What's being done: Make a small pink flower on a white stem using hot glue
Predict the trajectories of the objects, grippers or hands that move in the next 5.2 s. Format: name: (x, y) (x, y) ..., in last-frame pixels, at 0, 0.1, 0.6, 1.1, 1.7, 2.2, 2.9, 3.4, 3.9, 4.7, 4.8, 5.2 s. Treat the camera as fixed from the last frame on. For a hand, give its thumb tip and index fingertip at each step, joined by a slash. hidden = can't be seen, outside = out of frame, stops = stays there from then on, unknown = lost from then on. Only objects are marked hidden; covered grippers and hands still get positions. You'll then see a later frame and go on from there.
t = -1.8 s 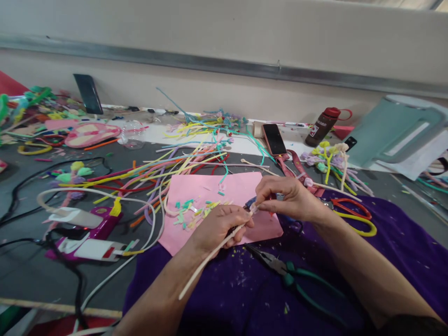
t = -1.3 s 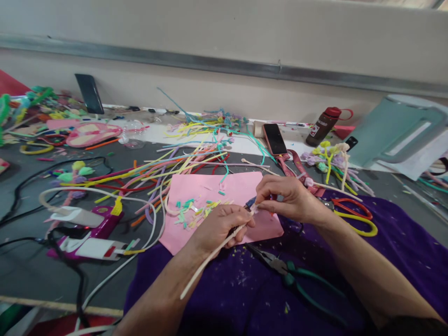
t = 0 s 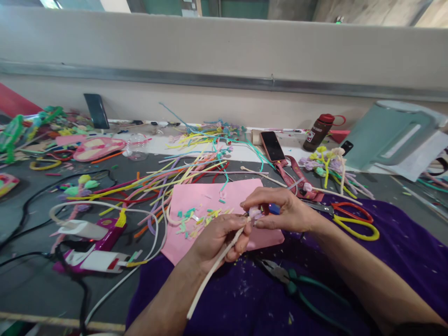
white pipe-cleaner stem with pink flower: (219, 260) (219, 260) (221, 260) (232, 247) (232, 248) (231, 248) (220, 241) (224, 245) (224, 244) (235, 240) (235, 247) (235, 244)
left hand: (246, 221)/(249, 232) (246, 221)/(249, 233) (248, 219)/(251, 231) (249, 217)/(248, 224) (250, 218)/(248, 226) (251, 219)/(248, 227) (236, 207)/(239, 213) (239, 208)/(243, 214) (239, 209)/(243, 215) (243, 210)/(239, 216) stops
right hand: (257, 229)/(242, 209) (256, 228)/(243, 209) (258, 220)/(245, 200) (258, 202)/(259, 204) (254, 206)/(257, 208) (253, 205)/(256, 210) (259, 202)/(255, 202) (260, 199)/(270, 212) (251, 206)/(248, 206) (247, 207)/(243, 210) (245, 208)/(241, 210) (244, 211)/(240, 210)

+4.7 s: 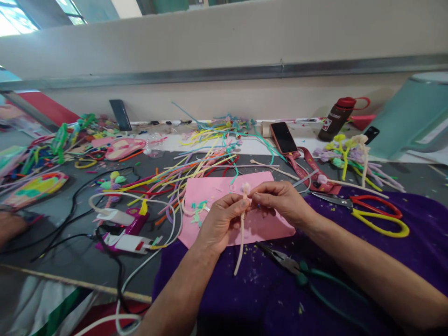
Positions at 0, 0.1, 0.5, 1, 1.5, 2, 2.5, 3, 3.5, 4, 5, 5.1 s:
white pipe-cleaner stem with pink flower: (242, 229) (242, 235) (242, 233) (240, 231) (241, 235) (244, 243) (243, 246) (243, 246) (244, 224) (243, 221) (241, 236) (239, 235)
left hand: (250, 201)/(247, 206) (250, 201)/(246, 207) (251, 202)/(246, 209) (249, 202)/(244, 210) (250, 203)/(246, 211) (260, 212)/(254, 220) (262, 216)/(256, 222) (262, 217)/(257, 221) (246, 199)/(250, 202) (241, 197)/(247, 197) (248, 203)/(254, 211) (246, 203)/(252, 210)
right hand: (253, 197)/(250, 201) (252, 198)/(248, 201) (251, 201)/(247, 201) (248, 204)/(247, 206) (256, 204)/(249, 195) (264, 216)/(251, 195) (260, 208)/(255, 205) (260, 205)/(254, 203) (255, 193)/(257, 205) (252, 205)/(248, 200) (260, 189)/(261, 192) (260, 189)/(264, 195)

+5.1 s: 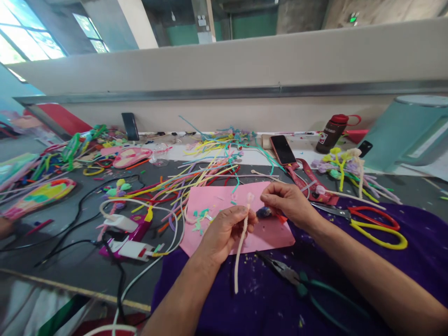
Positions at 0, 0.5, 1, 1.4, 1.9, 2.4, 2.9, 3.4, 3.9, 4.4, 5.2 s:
white pipe-cleaner stem with pink flower: (241, 242) (244, 243) (243, 242) (239, 241) (238, 243) (213, 219) (221, 227) (228, 230) (230, 231) stops
blue hot glue gun: (276, 213) (276, 213) (276, 213) (276, 213) (276, 213) (276, 213) (276, 213) (276, 213) (283, 202) (298, 181) (284, 198)
left hand: (249, 210)/(254, 217) (260, 219)/(262, 227) (259, 220)/(262, 228) (255, 214)/(258, 223) (253, 214)/(256, 221) (218, 198)/(222, 200) (229, 203)/(233, 206) (238, 208)/(241, 210) (240, 208)/(243, 212) (241, 211)/(244, 214) (237, 207)/(237, 209)
right hand: (262, 197)/(265, 203) (264, 201)/(255, 194) (260, 206)/(253, 197) (275, 187)/(258, 192) (273, 191)/(255, 192) (262, 200)/(271, 215) (254, 221)/(264, 228) (293, 199)/(301, 206) (291, 215)/(293, 210) (304, 187)/(295, 188) (283, 218)/(275, 214)

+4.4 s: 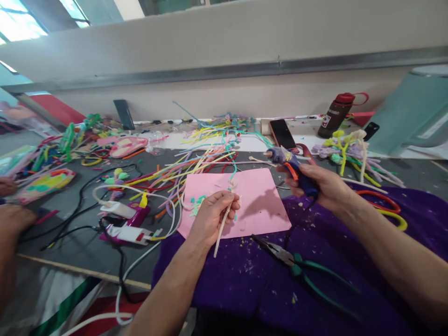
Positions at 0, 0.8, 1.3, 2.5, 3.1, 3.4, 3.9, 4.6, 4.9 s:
blue hot glue gun: (291, 163) (276, 182) (274, 185) (272, 187) stops
right hand: (299, 170)/(290, 172) (275, 202)/(267, 198) (273, 205)/(272, 205) (270, 205)/(272, 209) stops

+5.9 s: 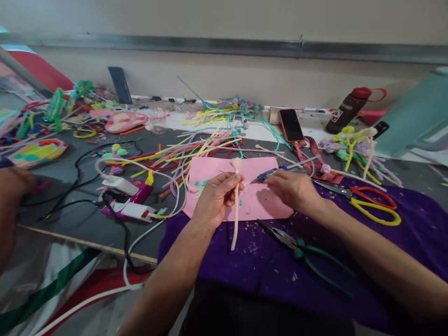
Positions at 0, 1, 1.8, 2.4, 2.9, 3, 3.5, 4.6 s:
white pipe-cleaner stem with pink flower: (237, 203) (238, 207) (247, 213) (249, 213) (250, 212) (249, 211) (247, 213) (245, 221)
blue hot glue gun: (274, 176) (282, 168) stops
left hand: (240, 177)/(242, 180) (240, 178)/(244, 183) (249, 181)/(249, 186) (250, 182)/(250, 190) (250, 183)/(249, 192) (250, 183)/(249, 192) (249, 183)/(247, 191) (252, 187)/(249, 195)
right hand: (271, 186)/(267, 185) (245, 191)/(245, 191) (260, 177)/(257, 174) (257, 182)/(255, 182) (256, 186)/(254, 186) (256, 186)/(254, 186) (254, 187)/(253, 189) (259, 193)/(258, 197)

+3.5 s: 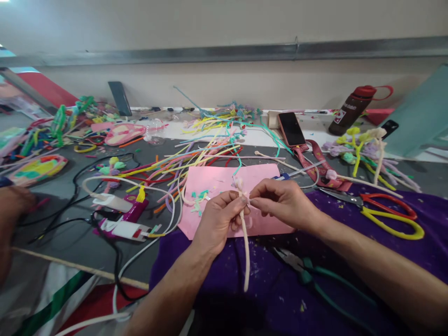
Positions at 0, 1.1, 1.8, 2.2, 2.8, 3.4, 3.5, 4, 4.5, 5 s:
white pipe-cleaner stem with pink flower: (245, 233) (242, 245) (242, 245) (242, 235) (239, 245) (226, 251) (226, 250) (226, 251) stops
left hand: (247, 198)/(245, 207) (250, 203)/(248, 211) (249, 203)/(248, 210) (247, 199)/(244, 207) (249, 202)/(247, 212) (258, 219)/(258, 231) (259, 221)/(259, 233) (260, 225)/(259, 236) stops
right hand: (253, 203)/(252, 205) (257, 213)/(257, 216) (257, 209)/(258, 212) (252, 205)/(253, 203) (264, 196)/(263, 197) (275, 193)/(275, 195) (275, 196)/(275, 197) (274, 208)/(275, 208) (271, 211)/(272, 211) (272, 212)/(268, 215)

